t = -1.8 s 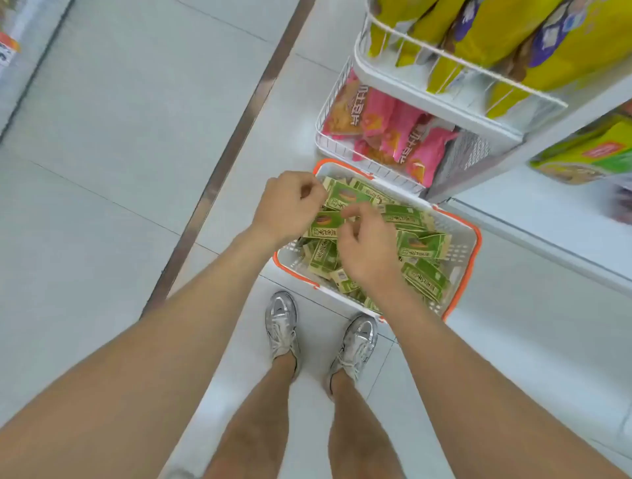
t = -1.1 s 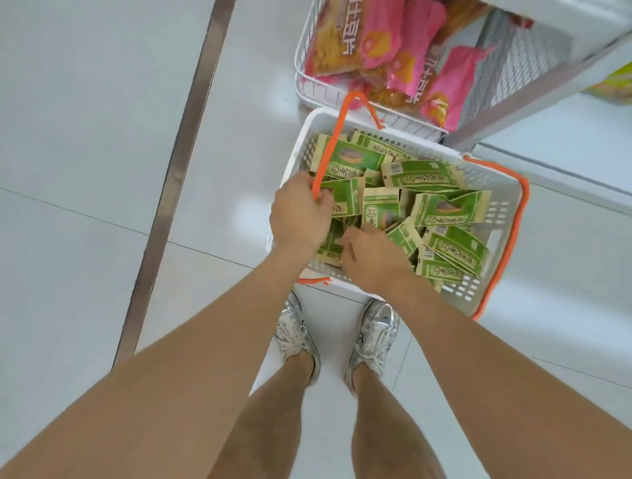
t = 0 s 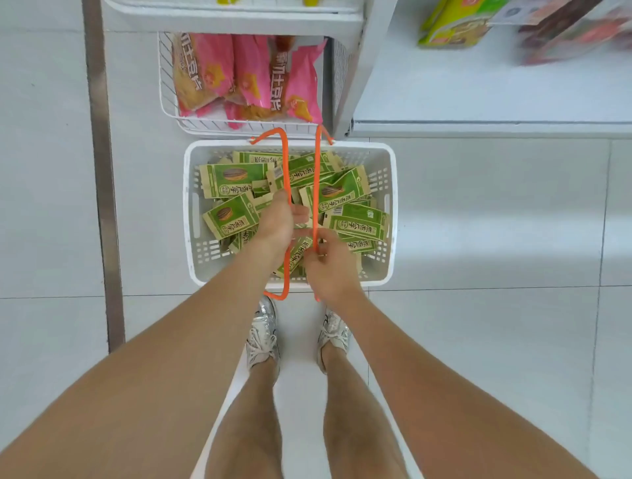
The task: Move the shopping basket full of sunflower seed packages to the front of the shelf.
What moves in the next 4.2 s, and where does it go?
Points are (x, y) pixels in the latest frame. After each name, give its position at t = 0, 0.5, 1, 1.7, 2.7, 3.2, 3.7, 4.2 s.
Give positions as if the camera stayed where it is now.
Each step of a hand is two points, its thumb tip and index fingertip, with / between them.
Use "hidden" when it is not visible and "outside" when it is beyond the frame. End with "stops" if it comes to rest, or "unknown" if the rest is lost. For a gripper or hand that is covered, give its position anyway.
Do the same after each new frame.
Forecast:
white shopping basket with orange handles: (290, 213) (295, 219) (502, 347) outside outside outside outside outside
left hand: (283, 194)/(308, 214) (288, 199)/(316, 222) outside/(590, 355) unknown
right hand: (314, 252)/(306, 239) (313, 246)/(291, 248) outside/(538, 408) unknown

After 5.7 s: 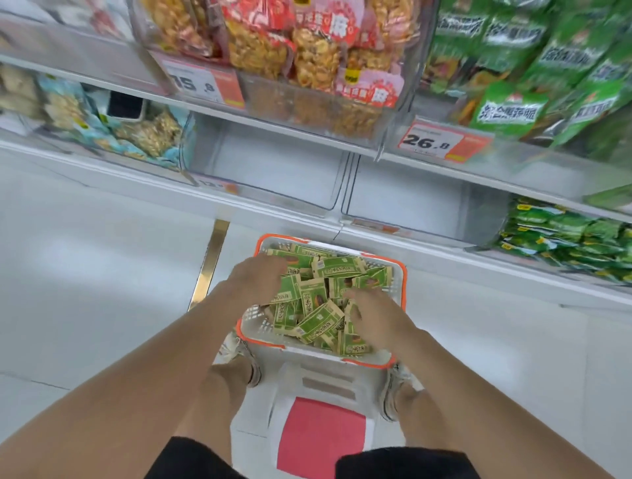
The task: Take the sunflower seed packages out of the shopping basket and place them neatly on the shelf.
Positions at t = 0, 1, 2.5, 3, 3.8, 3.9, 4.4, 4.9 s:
green sunflower seed packet: (339, 267) (326, 265) (315, 227) (292, 211) (240, 99) (238, 86) (243, 67) (239, 73)
left hand: (270, 275)/(283, 270) (289, 252)/(294, 248) (301, 245)/(309, 235) (289, 244)/(296, 222) (231, 179)/(220, 188) (231, 176)/(218, 188) (253, 181)/(235, 185) (258, 189)/(243, 175)
right hand: (356, 306)/(348, 304) (334, 271)/(325, 254) (330, 227)/(338, 218) (300, 213)/(301, 199) (245, 106)/(255, 97) (245, 94)/(256, 85) (252, 78)/(268, 66) (252, 103)/(262, 81)

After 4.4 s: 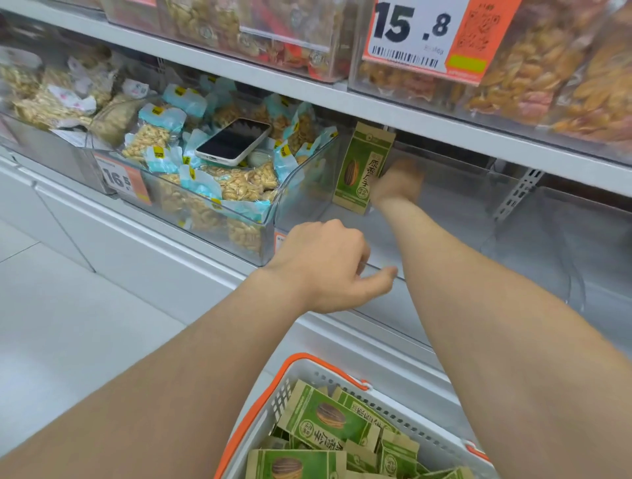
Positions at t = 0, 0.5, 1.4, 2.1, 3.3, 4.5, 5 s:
green sunflower seed packet: outside outside outside outside (437, 272) (357, 170) (359, 172)
left hand: (392, 264)/(346, 271) (387, 286)/(357, 262) outside outside/(421, 401) (425, 321)/(399, 275) (344, 270)/(336, 274) (367, 269)/(348, 249)
right hand: (375, 174)/(394, 169) (370, 196)/(385, 181) outside (427, 415)/(428, 415) (436, 266)/(429, 265) (371, 178)/(384, 170) (376, 191)/(376, 198)

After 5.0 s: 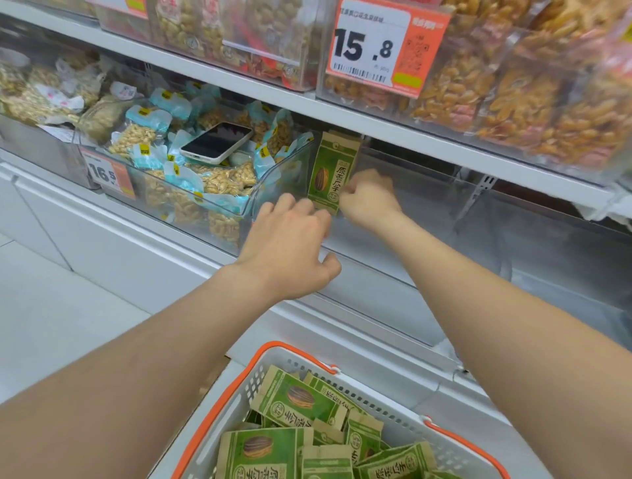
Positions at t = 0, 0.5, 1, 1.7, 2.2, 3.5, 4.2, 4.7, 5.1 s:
green sunflower seed packet: (333, 173) (344, 180) (344, 180) (344, 180) (344, 180) hidden hidden hidden hidden
green sunflower seed packet: (326, 464) (326, 464) outside (367, 383) (368, 268) (330, 179) stops
left hand: (334, 255)/(319, 239) (350, 445)/(331, 427) outside/(342, 466) (357, 423)/(360, 373) (362, 265)/(380, 289) (304, 239)/(291, 252) (330, 252)/(319, 246) outside outside
right hand: (348, 190)/(348, 198) (398, 425)/(398, 424) outside (374, 393)/(376, 371) (411, 288)/(389, 297) (338, 185)/(353, 183) (356, 235)/(344, 238) outside outside

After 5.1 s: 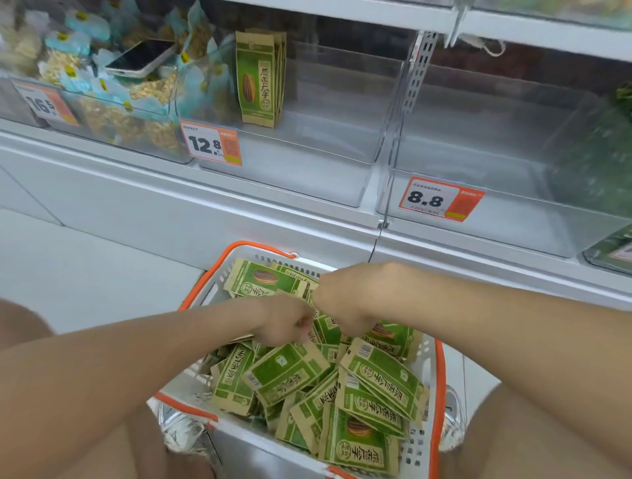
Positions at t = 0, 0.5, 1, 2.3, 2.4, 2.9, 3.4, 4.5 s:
green sunflower seed packet: (286, 368) (287, 242) (262, 209) (243, 81) (244, 81) (243, 101) (241, 125) (241, 125)
green sunflower seed packet: (240, 321) (240, 321) (240, 321) (240, 321) (240, 321) (240, 321) (240, 321) (287, 219)
left hand: (305, 336)/(299, 336) (282, 213)/(279, 227) (254, 147)/(248, 177) (219, 132)/(232, 131) (220, 132)/(232, 132) (226, 135)/(228, 125) (264, 258)/(254, 256) (270, 159)/(273, 163)
right hand: (347, 307)/(354, 312) (272, 271)/(313, 277) (285, 195)/(273, 214) (257, 85)/(266, 78) (256, 89)/(268, 84) (257, 104)/(270, 108) (284, 237)/(293, 240) (277, 157)/(299, 169)

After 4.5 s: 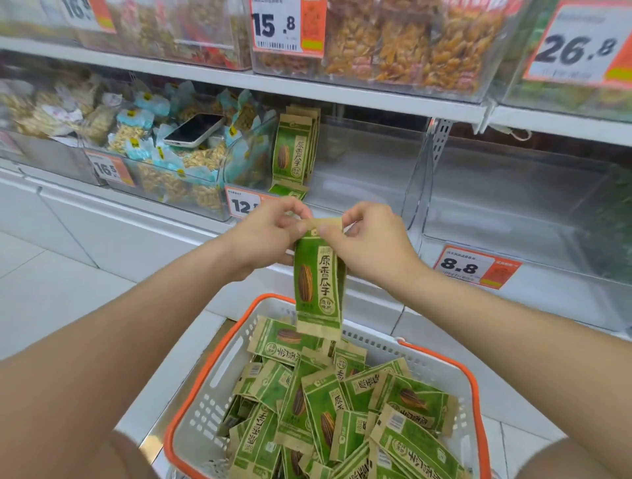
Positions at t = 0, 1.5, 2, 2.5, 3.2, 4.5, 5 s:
green sunflower seed packet: (319, 278) (283, 188) (278, 166) (285, 152) stops
left hand: (309, 225)/(311, 229) (251, 191)/(254, 195) (252, 190)/(251, 193) (252, 191)/(253, 195) (255, 193)/(256, 196) (294, 267)/(283, 268) (311, 393)/(309, 383)
right hand: (318, 226)/(337, 237) (274, 195)/(281, 193) (266, 195)/(273, 184) (279, 156)/(318, 136) (266, 150)/(302, 148) (303, 237)/(318, 241) (366, 346)/(365, 342)

